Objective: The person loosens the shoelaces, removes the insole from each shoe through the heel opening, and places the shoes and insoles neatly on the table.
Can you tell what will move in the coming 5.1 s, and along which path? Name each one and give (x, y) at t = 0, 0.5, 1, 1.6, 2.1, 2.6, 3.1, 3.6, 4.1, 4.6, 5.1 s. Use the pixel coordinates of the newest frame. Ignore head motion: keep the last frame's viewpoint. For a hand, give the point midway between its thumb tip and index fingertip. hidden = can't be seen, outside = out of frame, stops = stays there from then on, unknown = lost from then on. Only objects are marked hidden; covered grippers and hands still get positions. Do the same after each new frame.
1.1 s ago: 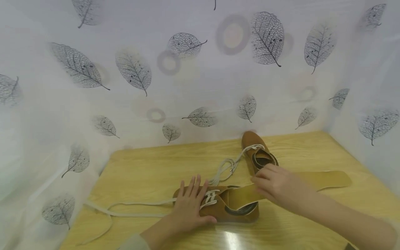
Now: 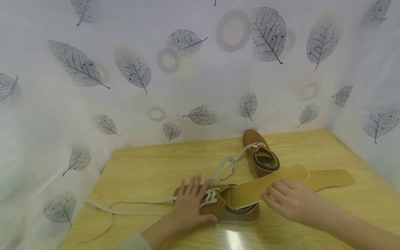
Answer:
brown shoe with long loose white laces: (218, 203) (218, 202) (218, 203) (218, 203) (218, 203) (218, 203) (218, 203) (217, 203) (217, 203) (217, 202) (211, 186)
tan insole: (265, 188) (270, 189) (287, 190) (314, 189) (324, 210) (327, 211) (322, 212) stops
left hand: (213, 198) (213, 198) (212, 198) (212, 198) (212, 198) (212, 198) (217, 201) (224, 214) (225, 220) (236, 211) (228, 195)
right hand: (266, 196) (254, 204) (279, 198) (314, 203) (330, 217) (330, 218) (319, 212) (286, 187) (255, 186) (243, 191) (234, 184)

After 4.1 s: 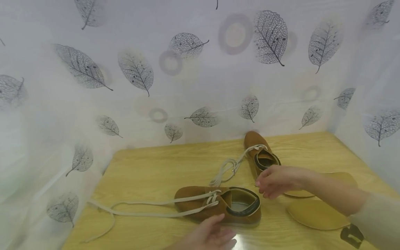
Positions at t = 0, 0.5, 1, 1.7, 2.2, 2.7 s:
brown shoe with long loose white laces: (219, 204) (218, 204) (212, 188) (226, 168) (233, 162) (235, 160)
left hand: (227, 222) (237, 213) (230, 197) (228, 177) (231, 169) (233, 166)
right hand: (257, 188) (244, 193) (236, 186) (240, 176) (244, 170) (247, 167)

